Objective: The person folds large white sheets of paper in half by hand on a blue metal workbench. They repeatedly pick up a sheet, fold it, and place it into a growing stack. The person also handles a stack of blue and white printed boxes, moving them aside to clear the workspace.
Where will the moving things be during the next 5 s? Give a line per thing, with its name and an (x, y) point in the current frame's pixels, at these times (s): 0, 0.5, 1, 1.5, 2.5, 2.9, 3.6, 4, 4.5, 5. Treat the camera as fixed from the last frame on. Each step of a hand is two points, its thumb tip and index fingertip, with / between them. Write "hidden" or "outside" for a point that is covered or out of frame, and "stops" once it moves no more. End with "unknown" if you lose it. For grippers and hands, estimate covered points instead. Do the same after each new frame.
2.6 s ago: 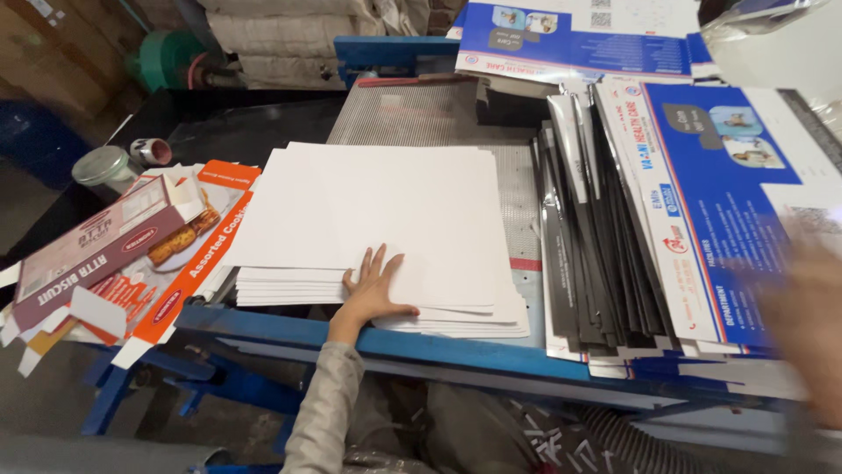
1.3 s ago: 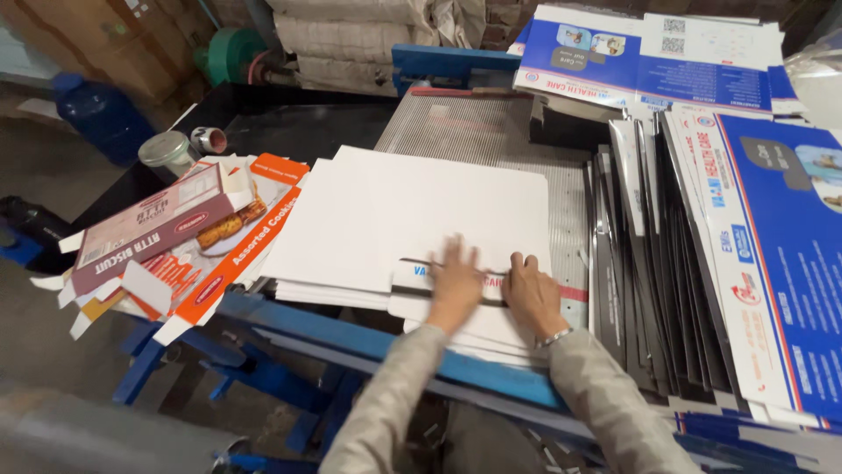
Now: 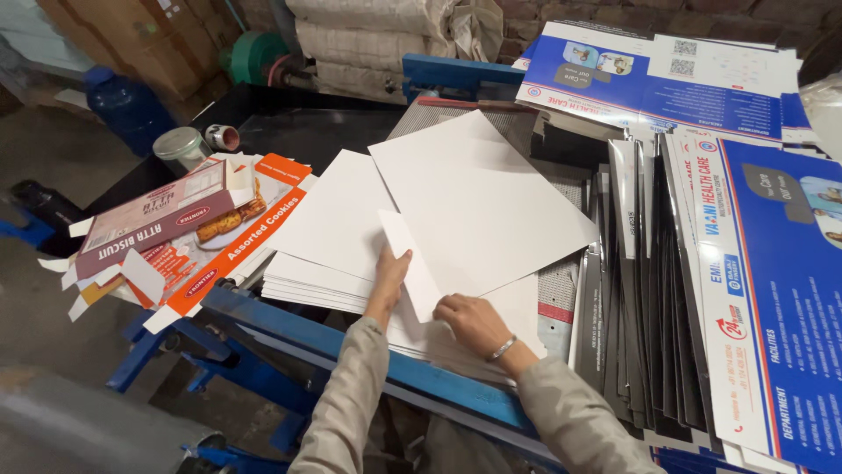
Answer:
white folder sheet with blue printed side: (471, 211) (477, 204) (478, 195) (489, 195) (484, 192) (478, 191) (480, 193) (472, 210) (425, 227) (401, 230)
left hand: (411, 246)/(398, 237) (426, 284)/(418, 266) (430, 311)/(421, 282) (430, 314)/(423, 260) (433, 287)/(437, 276) (433, 284)/(431, 280) (436, 284)/(433, 285) (454, 295)/(450, 284) (426, 311)/(416, 299) (424, 277)/(403, 246)
right hand: (444, 321)/(435, 314) (445, 305)/(437, 301) (437, 298)/(441, 291) (448, 297)/(446, 288) (433, 282)/(434, 276) (433, 276)/(430, 265) (441, 272)/(446, 268) (514, 355)/(514, 346) (482, 313)/(483, 311) (510, 307)/(514, 306)

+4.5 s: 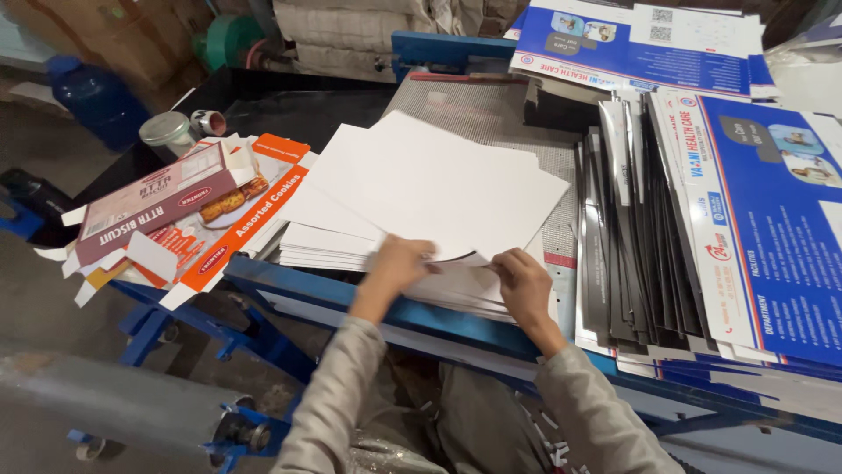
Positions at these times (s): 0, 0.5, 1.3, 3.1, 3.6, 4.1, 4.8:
white folder sheet with blue printed side: (434, 191) (406, 199) (404, 197) hidden (748, 207) stops
left hand: (441, 268)/(430, 259) (432, 241)/(409, 214) (425, 250)/(424, 223) (396, 234)/(376, 231) (401, 244)/(387, 251) (403, 244)/(395, 249) (442, 227)/(416, 214)
right hand: (495, 264)/(496, 262) (516, 262)/(519, 261) (478, 224)/(491, 189) unknown

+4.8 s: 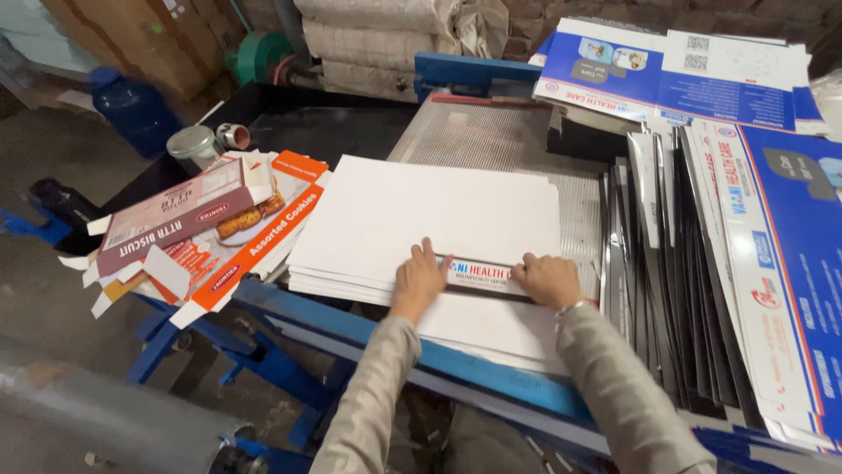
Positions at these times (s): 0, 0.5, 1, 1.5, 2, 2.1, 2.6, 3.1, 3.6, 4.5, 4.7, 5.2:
white folder sheet with blue printed side: (432, 226) (438, 210) (434, 228) (483, 196) (489, 190) (486, 188) (491, 179) (480, 180) (478, 175) (470, 176) (471, 177) (461, 182)
left hand: (454, 258)/(428, 242) (517, 248)/(500, 225) (423, 235)/(402, 229) (430, 231)/(404, 228) (450, 292)/(446, 280) (447, 293)/(439, 277) (443, 307)/(425, 269) (453, 274)/(453, 261) (453, 268)/(450, 260) stops
right hand: (518, 268)/(529, 274) (522, 261)/(528, 253) (518, 298)/(534, 280) (470, 293)/(454, 291) (457, 286)/(456, 285) (455, 287)/(460, 280) (469, 289)/(468, 278) (466, 259)/(464, 254) (454, 260)/(453, 257) (452, 261)/(448, 253) (451, 263)/(451, 259) (534, 255)/(536, 253)

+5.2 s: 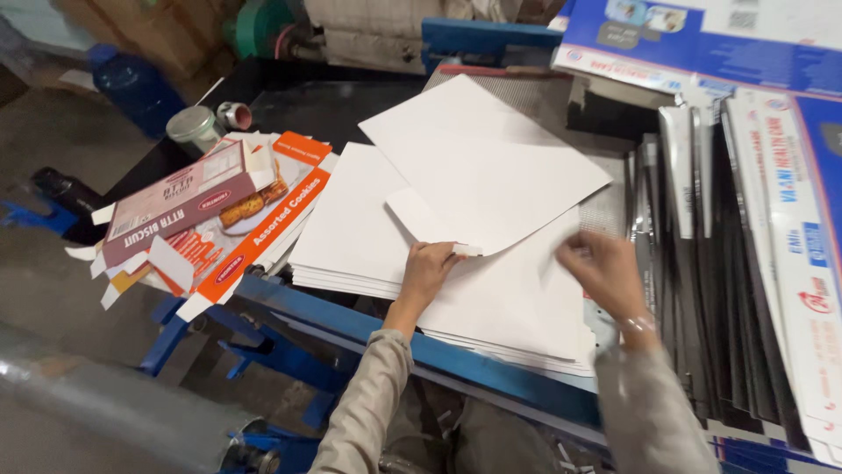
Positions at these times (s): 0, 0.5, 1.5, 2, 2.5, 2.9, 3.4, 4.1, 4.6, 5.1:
white folder sheet with blue printed side: (476, 169) (503, 236) (421, 223) (417, 216) (409, 214) (428, 197) (437, 208) (436, 181) (580, 221) outside
left hand: (467, 256)/(459, 252) (506, 305)/(490, 295) (449, 256)/(428, 248) (450, 260)/(447, 237) (443, 272)/(441, 245) (522, 254)/(509, 223) (457, 237)/(446, 212) (386, 243)/(358, 232) (398, 228)/(373, 226) (440, 287)/(398, 263)
right hand: (555, 251)/(557, 248) (519, 318)/(522, 308) (556, 271)/(560, 269) (529, 269)/(529, 262) (476, 248)/(488, 212) (523, 213)/(536, 190) (501, 234)/(515, 209) (567, 217)/(561, 204) unknown

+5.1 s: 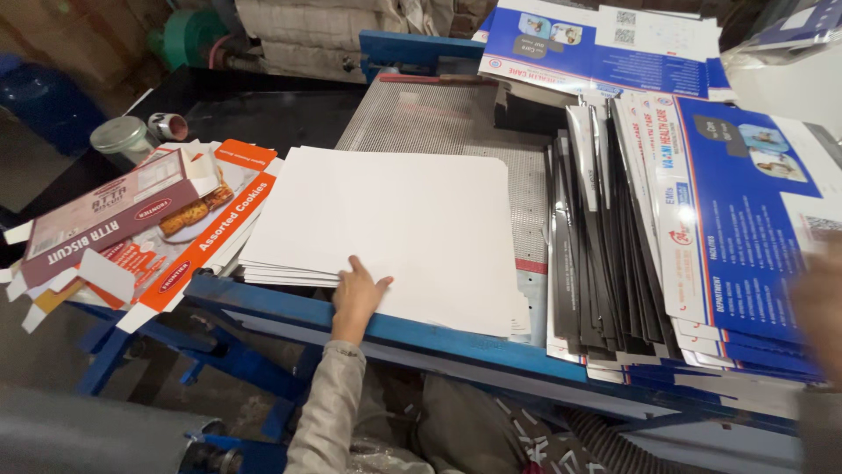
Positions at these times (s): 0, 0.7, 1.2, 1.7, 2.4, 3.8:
white folder sheet with blue printed side: (388, 226) (396, 195) (403, 190) (397, 195) (395, 190) (437, 171)
stack of white sheets: (385, 240) (392, 208) (392, 194) stops
left hand: (390, 278)/(348, 260) (379, 253)/(368, 245) (381, 238)/(373, 238) (370, 234)/(375, 234) (418, 231)/(393, 217) (381, 203)/(378, 206)
right hand: (761, 251)/(760, 237) (464, 290)/(471, 254) (469, 288)/(468, 256) (457, 277)/(466, 263) (470, 224)/(482, 226) (442, 253)/(432, 247)

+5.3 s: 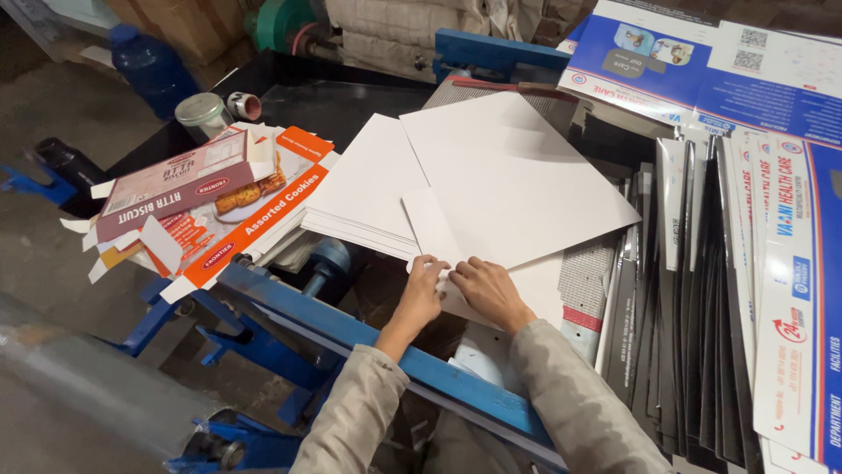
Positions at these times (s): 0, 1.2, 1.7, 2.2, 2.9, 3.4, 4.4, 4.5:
white folder sheet with blue printed side: (510, 187) (512, 184) (510, 185) (420, 201) (430, 197) (434, 196) stops
left hand: (441, 293)/(449, 267) (451, 263)/(447, 256) (458, 267)/(452, 259) (438, 272)/(434, 258) (478, 285)/(475, 269) (467, 272)/(470, 267) stops
right hand: (464, 286)/(455, 277) (466, 264)/(468, 262) (469, 266)/(473, 267) (512, 273)/(510, 261) (488, 270)/(492, 263) (472, 267)/(471, 258) stops

